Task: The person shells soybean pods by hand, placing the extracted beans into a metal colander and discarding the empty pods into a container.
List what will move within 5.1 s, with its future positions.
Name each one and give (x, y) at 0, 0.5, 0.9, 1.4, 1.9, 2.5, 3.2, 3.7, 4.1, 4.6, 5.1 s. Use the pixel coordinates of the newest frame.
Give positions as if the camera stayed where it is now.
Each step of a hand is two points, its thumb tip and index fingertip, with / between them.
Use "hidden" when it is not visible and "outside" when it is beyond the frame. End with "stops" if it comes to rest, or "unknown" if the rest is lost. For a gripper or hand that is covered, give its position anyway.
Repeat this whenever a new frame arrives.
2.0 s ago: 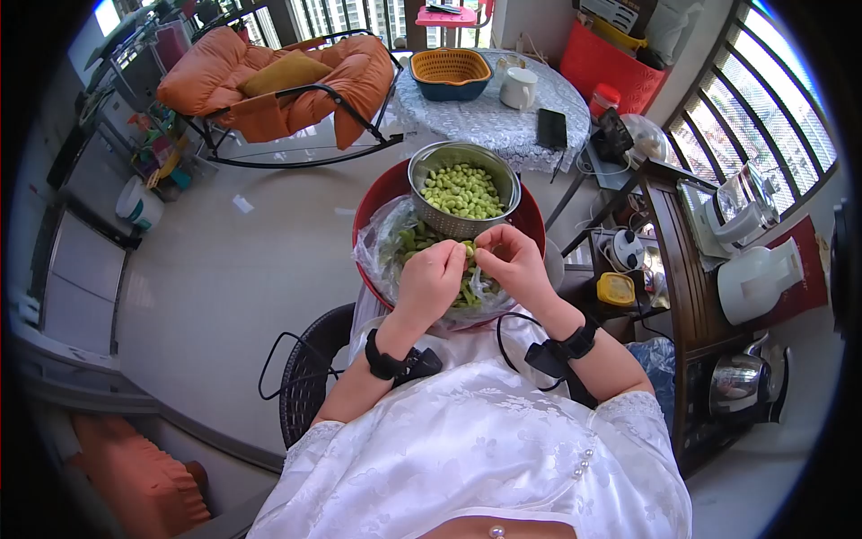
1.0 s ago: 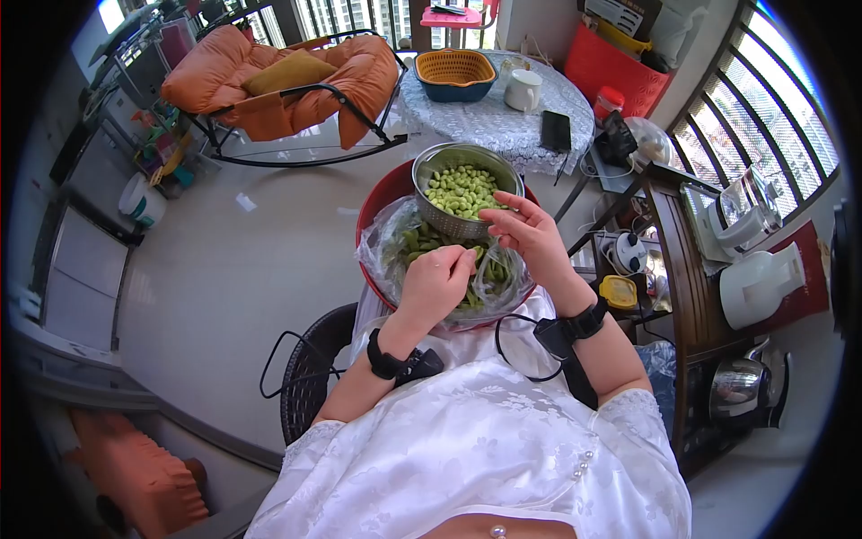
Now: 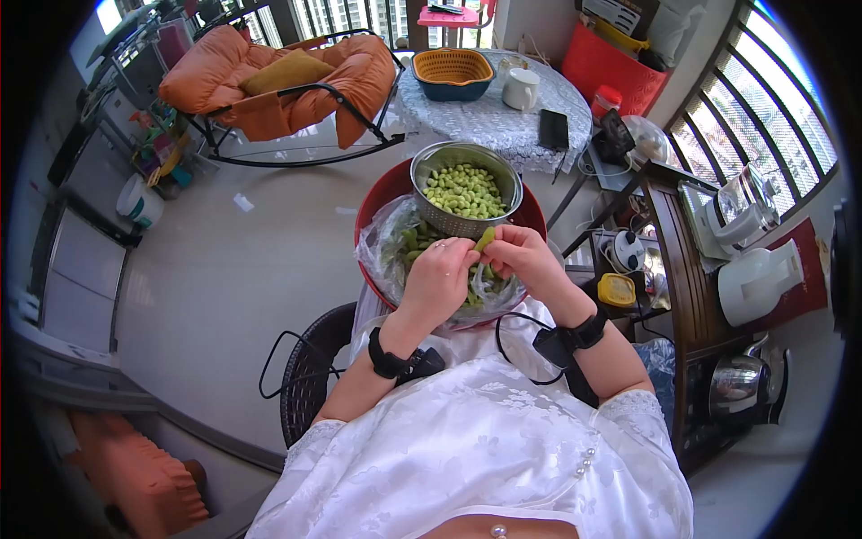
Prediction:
green soybean pod: (485, 239) (486, 244) (491, 240) (491, 244) (476, 248) (479, 247) (480, 233) (475, 238) (480, 231) (469, 229) (459, 227)
left hand: (472, 256)/(472, 250) (466, 245)/(478, 257) (475, 251)/(471, 245) (473, 254)/(472, 247) (466, 246)/(469, 258) (467, 246)/(481, 264) (469, 248)/(472, 239) (472, 252)/(473, 245) (468, 249)/(475, 244) (457, 237)/(473, 244) (450, 236)/(461, 240)
right hand: (486, 247)/(484, 251) (490, 247)/(493, 255) (499, 241)/(500, 248) (494, 249)/(490, 249) (488, 240)/(479, 246) (499, 239)/(486, 250) (490, 247)/(492, 227) (486, 250)/(485, 231) (482, 251)/(485, 235) (495, 233)/(499, 221) (504, 219)/(507, 189)

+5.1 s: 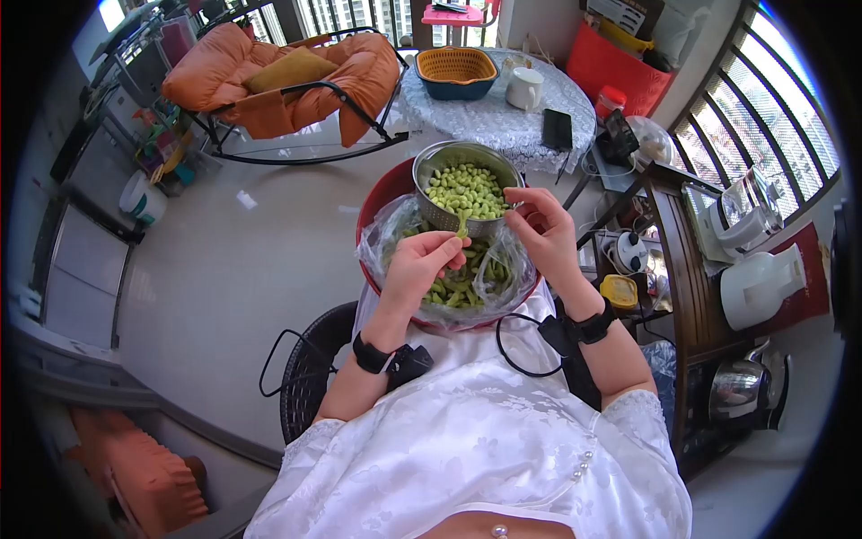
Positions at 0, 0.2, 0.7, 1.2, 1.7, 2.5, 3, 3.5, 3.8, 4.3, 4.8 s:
green soybean pod: (462, 228) (483, 256) (561, 214) hidden hidden hidden hidden hidden hidden hidden hidden
green soybean pod: hidden hidden hidden hidden (467, 256) (483, 253) (487, 257) (481, 252) (480, 255) (475, 254) (473, 254)
left hand: (452, 237)/(464, 241) (475, 263)/(481, 262) (451, 301)/(442, 295) (456, 312)/(453, 303) (458, 260)/(462, 255) (474, 259)/(474, 253) (478, 264)/(482, 261) (479, 263)/(472, 255) (471, 260)/(473, 252) (466, 255)/(469, 255) (466, 254)/(465, 254)
right hand: (507, 220)/(510, 190) (492, 262)/(487, 235) (565, 220)/(572, 220) (570, 246)/(576, 239) (548, 214)/(545, 217) (493, 257)/(488, 255) (491, 262)/(496, 265) (487, 259)/(493, 264) (487, 260)/(493, 265) (481, 266)/(487, 265) (480, 261)/(475, 248)

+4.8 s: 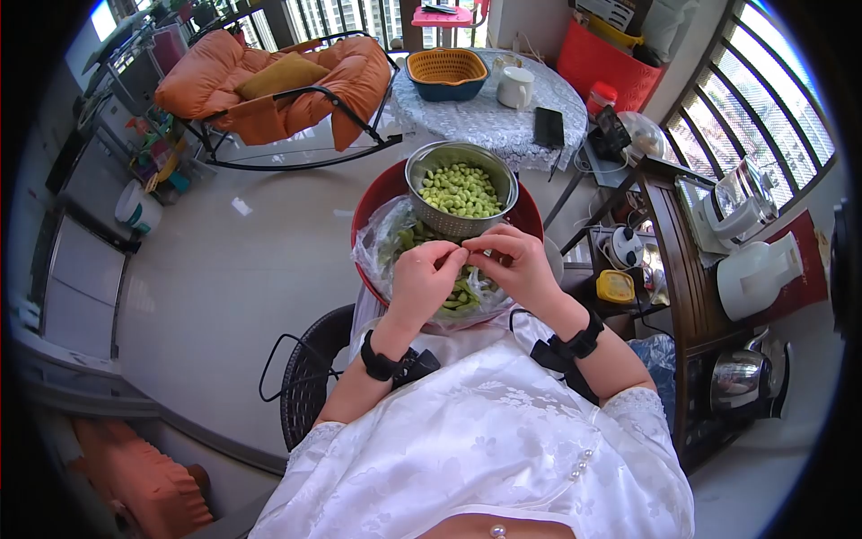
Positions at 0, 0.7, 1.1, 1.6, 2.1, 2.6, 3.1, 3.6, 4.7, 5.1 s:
green soybean pod: (467, 252) (461, 244) (469, 244) (483, 263) hidden hidden hidden hidden hidden hidden
green soybean pod: hidden hidden hidden hidden (459, 287) (452, 259) (472, 244) (480, 253) (574, 216) hidden
left hand: (460, 253)/(460, 253) (463, 250)/(455, 257) (468, 252)/(467, 251) (482, 271)/(482, 271) (452, 297)/(456, 286) (447, 238)/(449, 236) (443, 233)/(445, 231) (468, 264)/(470, 258) (416, 287)/(415, 275) (418, 295)/(419, 281)
right hand: (475, 259)/(469, 246) (497, 200)/(499, 191) (479, 251)/(473, 231) (492, 267)/(488, 261) (560, 226)/(557, 222) (558, 227)/(557, 220) (493, 257)/(489, 251) (494, 256)/(491, 250) (586, 215)/(588, 211) (573, 233)/(577, 226)

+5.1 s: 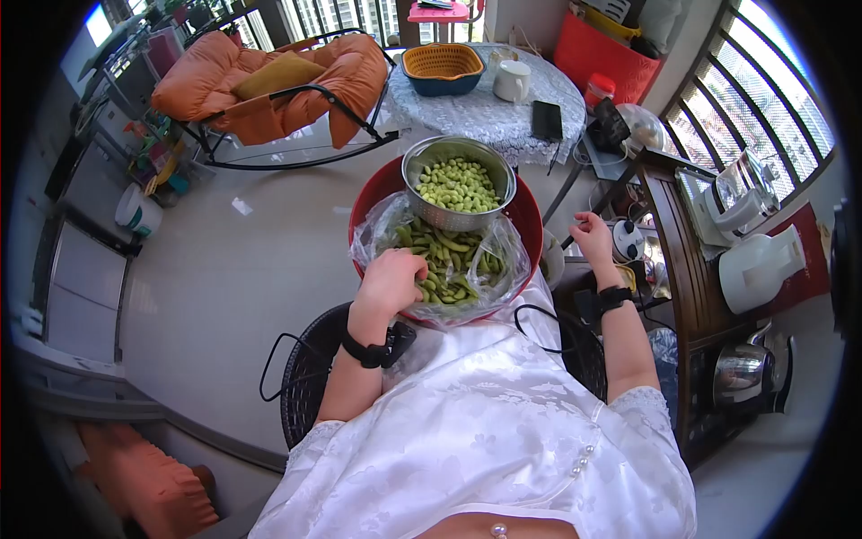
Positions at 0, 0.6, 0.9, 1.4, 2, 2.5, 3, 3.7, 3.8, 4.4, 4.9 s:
green soybean pod: (426, 282) (449, 257) (462, 244) (474, 243) (474, 244) (474, 246) (469, 246) (467, 248) (467, 247) (468, 236) (476, 239)
left hand: (416, 292)/(417, 278) (446, 249)/(455, 246) (441, 235)/(446, 230) (467, 255)/(464, 241) (469, 256)/(465, 247) (469, 260)/(467, 254) (465, 252)/(462, 251) (457, 247)/(452, 248) (459, 249)/(457, 248) (464, 243)/(469, 244) (469, 256)/(476, 247)
right hand: (573, 227)/(577, 219) (532, 217)/(531, 207) (483, 259)/(477, 241) (484, 248)/(476, 241) (482, 250)/(475, 245) (479, 255)/(477, 252) (475, 253)/(473, 251) (469, 256)/(469, 244) (472, 251)/(472, 242) (490, 224)/(486, 214) (487, 234)/(487, 239)

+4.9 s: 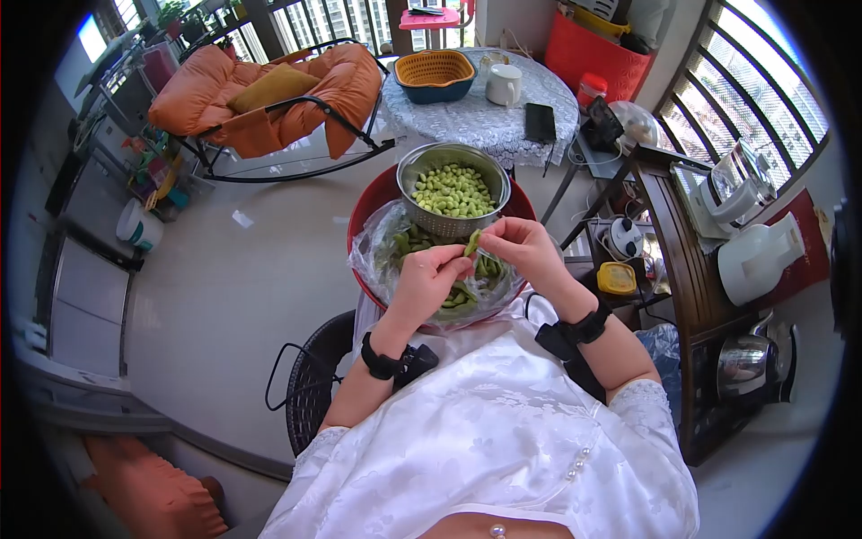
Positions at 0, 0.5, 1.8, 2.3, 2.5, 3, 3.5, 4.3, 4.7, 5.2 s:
green soybean pod: (471, 244) (474, 245) (465, 244) (469, 249) (467, 251) (475, 250) (548, 214) hidden hidden hidden
green soybean pod: hidden hidden hidden hidden hidden hidden hidden (466, 250) (459, 246) (433, 279)
left hand: (466, 261)/(473, 252) (466, 259)/(476, 249) (462, 261)/(459, 255) (469, 267)/(463, 261) (465, 269)/(458, 263) (470, 268)/(466, 256) (428, 294)/(425, 286) (467, 269)/(460, 248) (464, 264)/(455, 245) (433, 290)/(436, 281)
right hand: (483, 238)/(482, 243) (483, 246)/(484, 242) (480, 253)/(476, 242) (482, 263)/(479, 253) (493, 213)/(494, 208) (491, 240)/(488, 227) (555, 218)/(553, 212) (491, 249)/(488, 249) (509, 208)/(505, 213) (552, 232)/(553, 237)

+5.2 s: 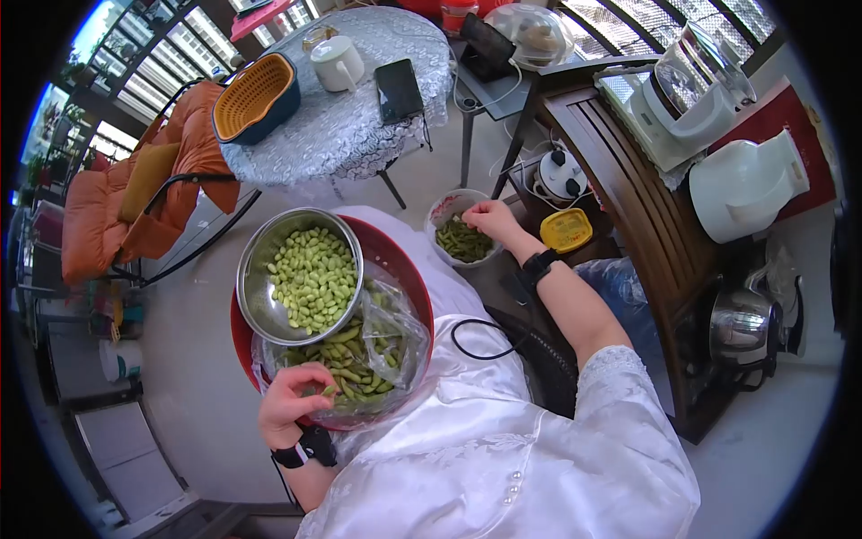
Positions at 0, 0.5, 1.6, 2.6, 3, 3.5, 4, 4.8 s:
green soybean pod: (327, 392) (331, 377) (308, 390) (335, 368) (328, 370) (329, 367) (328, 366) (328, 356)
left hand: (331, 407)/(332, 389) (331, 391)/(335, 376) (320, 411)/(309, 394) (336, 387)/(336, 387) (325, 386)/(327, 390) (320, 378)/(336, 378) (318, 369)/(340, 382) (322, 362)/(341, 372)
right hand: (463, 217)/(466, 220) (461, 240)/(464, 244) (316, 390)/(311, 377) (344, 369)/(342, 364) stops

